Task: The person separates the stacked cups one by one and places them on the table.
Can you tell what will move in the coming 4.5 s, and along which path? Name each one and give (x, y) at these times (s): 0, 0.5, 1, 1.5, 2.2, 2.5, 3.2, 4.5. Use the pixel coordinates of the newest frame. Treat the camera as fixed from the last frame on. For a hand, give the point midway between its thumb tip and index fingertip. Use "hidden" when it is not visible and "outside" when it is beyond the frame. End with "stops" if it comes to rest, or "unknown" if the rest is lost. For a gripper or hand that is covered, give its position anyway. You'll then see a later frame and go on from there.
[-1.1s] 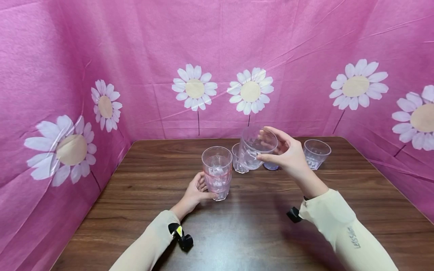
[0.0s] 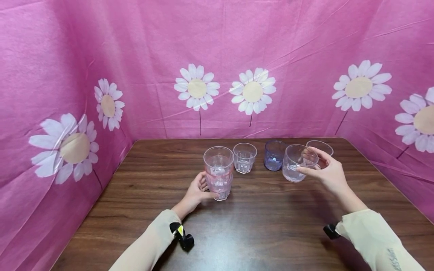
clear plastic cup: (298, 163) (319, 168) (336, 174) (352, 177) (357, 176) stops
right hand: (309, 158) (331, 165) (350, 170) (364, 175) (369, 171) (378, 171) (335, 145) (236, 155)

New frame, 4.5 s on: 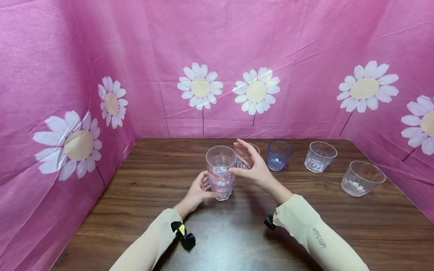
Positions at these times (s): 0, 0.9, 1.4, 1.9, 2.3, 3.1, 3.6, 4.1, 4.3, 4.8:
clear plastic cup: (221, 162) (221, 162) (221, 162) (221, 162) (221, 162) (222, 162) (223, 158) (224, 156) (225, 154) (231, 151)
right hand: (239, 155) (230, 160) (229, 160) (228, 160) (228, 160) (228, 160) (230, 155) (231, 153) (233, 151) (240, 148)

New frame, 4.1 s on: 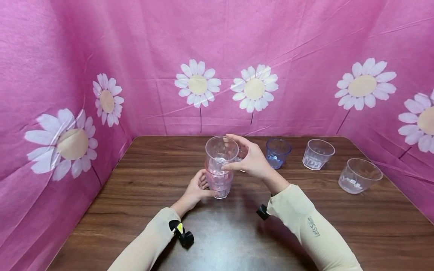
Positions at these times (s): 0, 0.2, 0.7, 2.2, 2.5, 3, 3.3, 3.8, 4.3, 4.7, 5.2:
clear plastic cup: (222, 154) (223, 153) (230, 149) (267, 158) (274, 162) (290, 167) (298, 170) (307, 173) stops
right hand: (229, 151) (231, 149) (238, 146) (276, 155) (283, 159) (300, 164) (308, 166) (318, 169) (319, 172) (320, 171) (321, 166)

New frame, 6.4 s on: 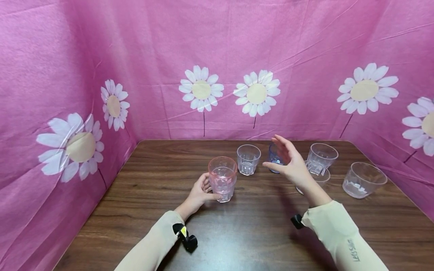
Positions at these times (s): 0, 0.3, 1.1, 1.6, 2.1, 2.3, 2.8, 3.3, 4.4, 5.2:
pink translucent cup: (222, 173) (222, 173) (222, 173) (223, 174) (222, 173) (223, 173) (223, 171) (225, 166) (247, 158) (263, 161)
right hand: (276, 151) (260, 155) (233, 166) (229, 171) (228, 171) (228, 171) (228, 169) (231, 162) (254, 153) (270, 158)

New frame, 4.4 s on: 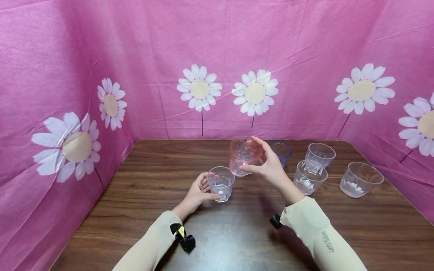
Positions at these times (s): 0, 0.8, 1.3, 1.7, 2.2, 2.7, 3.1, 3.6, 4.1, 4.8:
pink translucent cup: (245, 157) (261, 161) (265, 168) (267, 176) (267, 182) stops
left hand: (221, 188) (221, 187) (221, 188) (220, 188) (220, 188) (220, 188) (220, 188) (220, 188) (222, 182) (223, 179)
right hand: (252, 153) (268, 158) (273, 166) (274, 173) (275, 179) (275, 180) (275, 180) (275, 180) (278, 177) (293, 176)

